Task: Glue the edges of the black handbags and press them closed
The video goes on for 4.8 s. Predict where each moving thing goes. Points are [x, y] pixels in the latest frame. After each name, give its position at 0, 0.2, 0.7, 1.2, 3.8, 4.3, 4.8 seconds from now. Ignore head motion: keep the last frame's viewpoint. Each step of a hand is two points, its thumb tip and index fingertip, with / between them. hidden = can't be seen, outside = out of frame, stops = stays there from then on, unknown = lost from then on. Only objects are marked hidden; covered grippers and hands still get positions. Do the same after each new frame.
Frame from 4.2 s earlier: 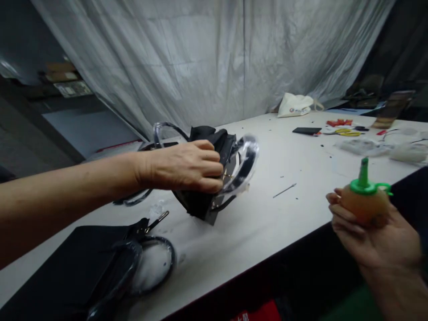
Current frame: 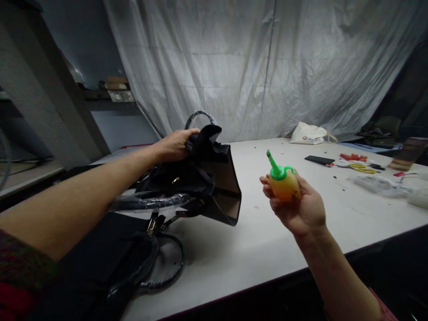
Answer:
black handbag with plastic-wrapped handles: [197, 181] [205, 217] [221, 226] [214, 223] [213, 216] [216, 219] [220, 235]
yellow glue bottle with green nozzle: [284, 183] [302, 202] [283, 216] [275, 198] [252, 184] [317, 205] [331, 228]
left hand: [202, 150]/[206, 144] [221, 177]/[223, 180] [237, 185]/[236, 187] [230, 198]/[229, 180] [233, 193]/[232, 177] [234, 188]/[227, 190] [250, 203]/[246, 204]
right hand: [291, 171]/[273, 172] [310, 187]/[299, 189] [295, 203]/[275, 201] [289, 188]/[269, 184] [269, 170]/[254, 170] [335, 193]/[315, 194] [340, 223]/[338, 215]

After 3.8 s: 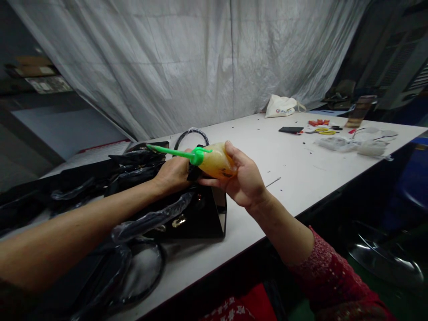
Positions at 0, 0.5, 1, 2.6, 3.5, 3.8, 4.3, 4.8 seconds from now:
black handbag with plastic-wrapped handles: [184, 203] [187, 205] [196, 220] [194, 236] stops
yellow glue bottle with green nozzle: [213, 161] [279, 170] [294, 188] [269, 187] [268, 189] [272, 190] [267, 191] [271, 189]
left hand: [202, 176]/[200, 159] [202, 170]/[196, 174] [224, 182]/[221, 184] [226, 196]/[224, 198] stops
right hand: [228, 143]/[213, 146] [293, 154]/[278, 159] [301, 182]/[300, 176] [268, 187]/[270, 177] stops

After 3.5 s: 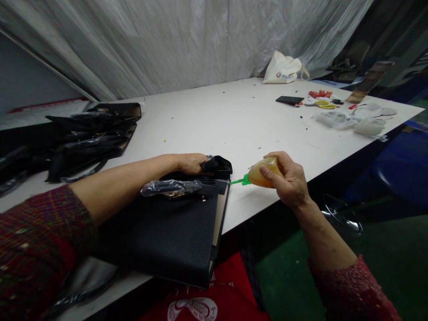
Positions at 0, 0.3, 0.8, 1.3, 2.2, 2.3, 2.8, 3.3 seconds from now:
yellow glue bottle with green nozzle: [261, 173] [266, 174] [260, 175] [265, 173] [262, 188] [262, 194] [264, 193] [264, 199]
right hand: [261, 168]/[264, 160] [264, 171]/[268, 161] [261, 173]/[265, 162] [260, 170]/[265, 161] [263, 188]/[265, 176] [262, 190]/[263, 177] [264, 193]/[265, 181] [265, 202]/[266, 188]

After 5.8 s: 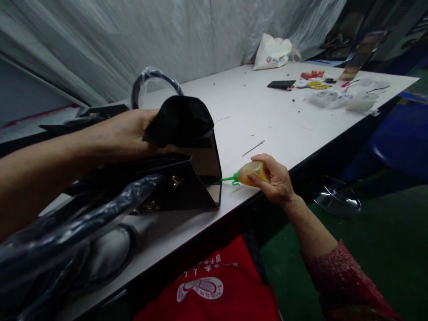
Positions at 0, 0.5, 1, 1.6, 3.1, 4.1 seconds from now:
yellow glue bottle with green nozzle: [251, 174] [247, 173] [247, 174] [243, 168] [243, 175] [248, 176]
left hand: [181, 151]/[177, 138] [172, 150]/[161, 156] [169, 154]/[162, 155] [167, 147]/[170, 140] [167, 151]/[172, 148] [154, 160]/[163, 161]
right hand: [249, 177]/[251, 161] [246, 173]/[248, 160] [245, 173]/[249, 162] [236, 170]/[239, 156] [241, 172]/[244, 163] [247, 175]/[248, 164]

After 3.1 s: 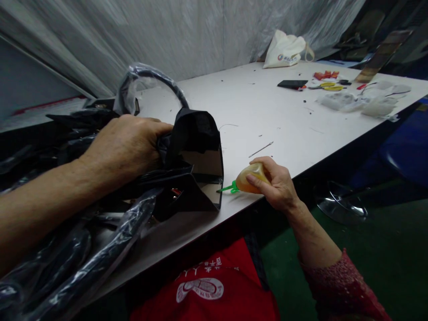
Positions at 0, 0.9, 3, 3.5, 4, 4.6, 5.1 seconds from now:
black handbag with plastic-wrapped handles: [164, 183] [165, 184] hidden [165, 208] stops
yellow glue bottle with green nozzle: [249, 178] [254, 180] [259, 174] [259, 175] stops
left hand: [171, 149]/[176, 145] [157, 158]/[166, 159] unknown
right hand: [247, 174]/[250, 165] [254, 178]/[255, 166] [257, 172]/[260, 161] [259, 172]/[261, 162] [256, 172]/[257, 165] [259, 168]/[260, 164] [259, 169]/[260, 165]

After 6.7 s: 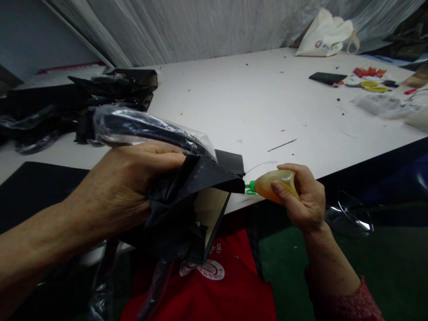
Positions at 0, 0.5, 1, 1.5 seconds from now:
left hand: [180, 179]/[194, 181] [182, 181]/[185, 188] [181, 179]/[184, 187] [179, 178]/[185, 184]
right hand: [270, 183]/[277, 168] [275, 180]/[279, 167] [273, 178]/[277, 167] [275, 175]/[279, 165]

